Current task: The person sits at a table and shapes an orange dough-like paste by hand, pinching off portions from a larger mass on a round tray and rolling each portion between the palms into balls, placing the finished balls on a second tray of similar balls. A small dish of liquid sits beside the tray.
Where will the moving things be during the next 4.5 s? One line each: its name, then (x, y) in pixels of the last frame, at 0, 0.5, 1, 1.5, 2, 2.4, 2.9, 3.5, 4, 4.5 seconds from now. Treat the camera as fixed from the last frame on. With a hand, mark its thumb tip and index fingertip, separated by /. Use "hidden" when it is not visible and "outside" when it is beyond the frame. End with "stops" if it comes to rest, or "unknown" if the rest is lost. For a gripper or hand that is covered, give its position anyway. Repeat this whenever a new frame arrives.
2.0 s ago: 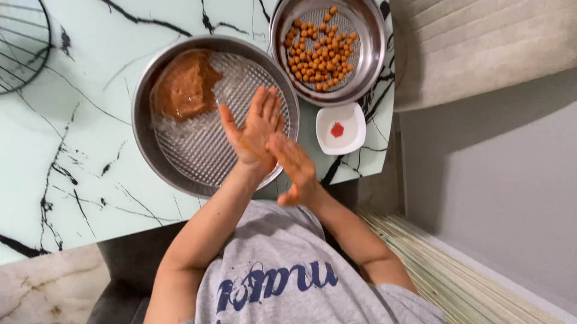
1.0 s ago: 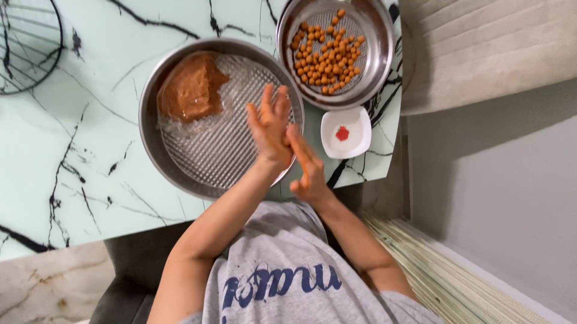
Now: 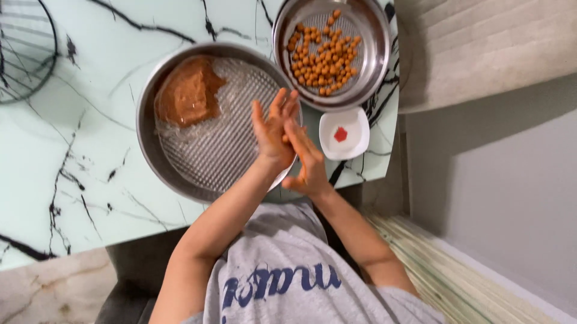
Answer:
perforated steel tray of dough balls: (331, 53) (331, 53) (331, 53) (334, 60) (342, 72) (355, 73) (329, 52) stops
clear plastic wrap: (200, 101) (200, 101) (200, 101) (200, 101) (200, 101) (200, 101) (200, 101) (200, 101) (190, 114) (174, 103)
left hand: (254, 105)/(286, 90) (260, 101)/(308, 96) (285, 68)/(300, 80) (273, 56)/(263, 45) (277, 59)/(276, 46) (289, 67)/(283, 51) (269, 45)/(262, 30) (248, 116)/(242, 100) (186, 138)/(175, 113) (196, 120)/(187, 113)
right hand: (284, 182)/(290, 126) (278, 173)/(293, 116) (357, 94)/(372, 85) (380, 87)/(384, 92) (393, 100)/(402, 87) (393, 100)/(402, 87) (372, 77)/(385, 66) (303, 106)/(307, 94) (251, 83)/(252, 75) (257, 51)/(245, 64)

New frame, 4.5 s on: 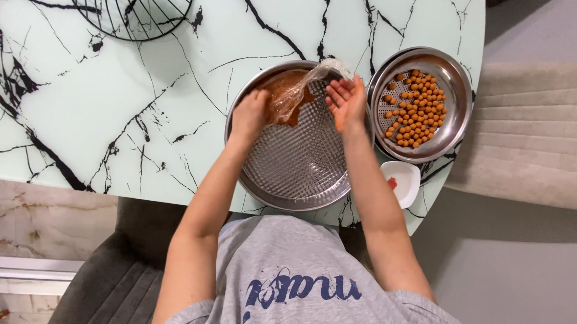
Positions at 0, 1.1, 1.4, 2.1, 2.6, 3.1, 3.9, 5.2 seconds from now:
clear plastic wrap: (296, 86) (304, 95) (306, 99) (304, 94) (306, 90) (299, 88) (291, 95) (292, 94)
portion of orange dough: hidden (289, 133) (289, 132) (287, 156) (287, 156) (285, 154) (286, 157) (310, 149)
left hand: (270, 106)/(267, 98) (271, 119)/(284, 99) (273, 120)/(287, 100) (274, 118)/(286, 93) (270, 116)/(282, 91) (267, 110)/(280, 89) (258, 135)/(263, 116) (257, 123)/(261, 101)
right hand: (355, 78)/(337, 82) (292, 127)/(290, 118) (291, 137)/(291, 126) (292, 119)/(318, 99) (294, 120)/(301, 113) (287, 161)/(288, 153) (278, 162)/(276, 155) (277, 135)/(273, 127)

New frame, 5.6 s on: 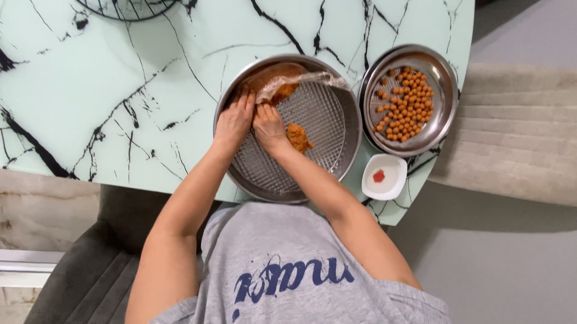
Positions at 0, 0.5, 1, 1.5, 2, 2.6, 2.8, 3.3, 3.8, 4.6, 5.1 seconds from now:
clear plastic wrap: (288, 79) (286, 77) (282, 76) (284, 76) (284, 73) (277, 80) (273, 88) (268, 87) (277, 80) (282, 85) (282, 82)
portion of orange dough: (298, 138) (287, 138) (294, 135) (294, 135) (287, 132) (285, 138) stops
left hand: (245, 112)/(250, 90) (239, 106)/(249, 84) (236, 116)/(240, 91) (237, 114)/(242, 91) (236, 108)/(242, 88) (244, 103)/(248, 94) (242, 112)/(246, 104) (240, 118)/(238, 97) (254, 88)/(260, 66) (282, 95)/(270, 67) (270, 99)/(270, 70)
right hand: (261, 121)/(259, 112) (274, 142)/(274, 135) (271, 109)/(277, 105) (264, 103)/(265, 104) (286, 134)/(298, 129) (309, 81)/(301, 66) (308, 89)/(305, 84) (296, 92)/(296, 79) (296, 80)/(299, 66) (308, 97)/(314, 79) (314, 108)/(315, 88)

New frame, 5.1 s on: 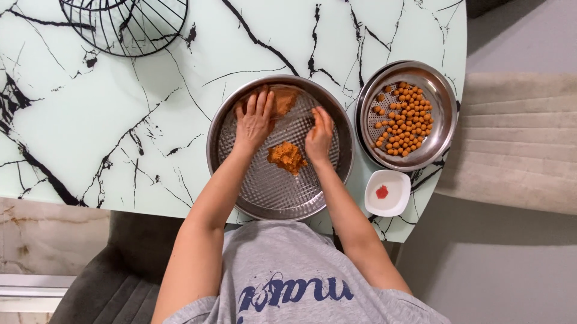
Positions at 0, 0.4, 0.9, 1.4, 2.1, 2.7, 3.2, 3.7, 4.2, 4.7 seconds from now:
clear plastic wrap: (283, 103) (273, 106) (268, 107) (269, 106) (261, 103) (266, 105) (284, 102) (263, 105) (267, 106) (294, 97)
left hand: (273, 120)/(271, 93) (245, 118)/(250, 101) (244, 137)/(246, 127) (239, 133)/(231, 112) (285, 99)/(291, 82) (299, 107)/(305, 91) (277, 106)/(277, 90) (297, 111)/(308, 92) (301, 112)/(310, 96) (290, 101)/(298, 83)
right hand: (316, 126)/(315, 107) (303, 113)/(304, 99) (303, 111)/(305, 103) (305, 108)/(303, 97) (308, 114)/(308, 100) (312, 110)/(314, 95) (304, 109)/(309, 94) (311, 115)/(312, 95) (320, 136)/(318, 128) (285, 149)/(290, 143)

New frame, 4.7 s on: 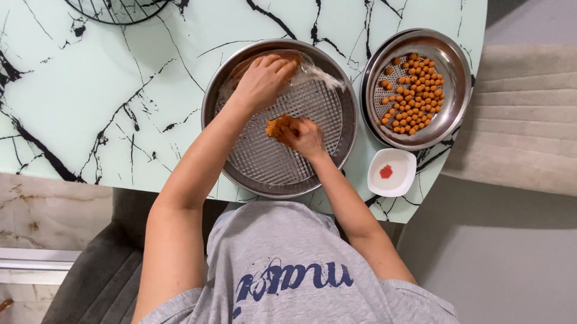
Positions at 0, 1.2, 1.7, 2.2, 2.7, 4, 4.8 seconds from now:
clear plastic wrap: (290, 72) (290, 84) stops
portion of orange dough: (283, 129) (285, 142) (294, 139) (294, 139) (294, 139) (290, 141) (300, 121)
left hand: (287, 76)/(295, 57) (253, 131)/(262, 122) (268, 131)/(277, 124) (371, 178)/(378, 169) (342, 153)/(346, 145) (246, 141)/(248, 135) (253, 146)/(254, 140)
right hand: (283, 128)/(288, 122) (272, 144)/(276, 133) (357, 148)/(356, 142) (381, 163)/(378, 165) (380, 149)/(381, 157) (275, 147)/(275, 121) (285, 120)/(289, 122)

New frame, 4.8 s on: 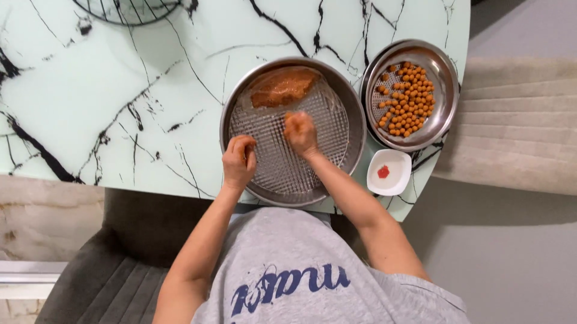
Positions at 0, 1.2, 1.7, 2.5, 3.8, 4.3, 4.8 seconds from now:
portion of orange dough: (296, 126) (283, 156) (284, 146) (289, 140) stops
left hand: (249, 149)/(251, 143) (248, 146)/(249, 141) (249, 148)/(251, 142) (249, 145)/(250, 140) (266, 143)/(271, 141) (240, 127)/(228, 106) (238, 133)/(221, 115)
right hand: (280, 124)/(285, 126) (272, 146)/(276, 140) (262, 119)/(278, 129) (262, 138)/(272, 137) (381, 163)/(378, 163) (385, 165)/(386, 168) (326, 128)/(324, 133)

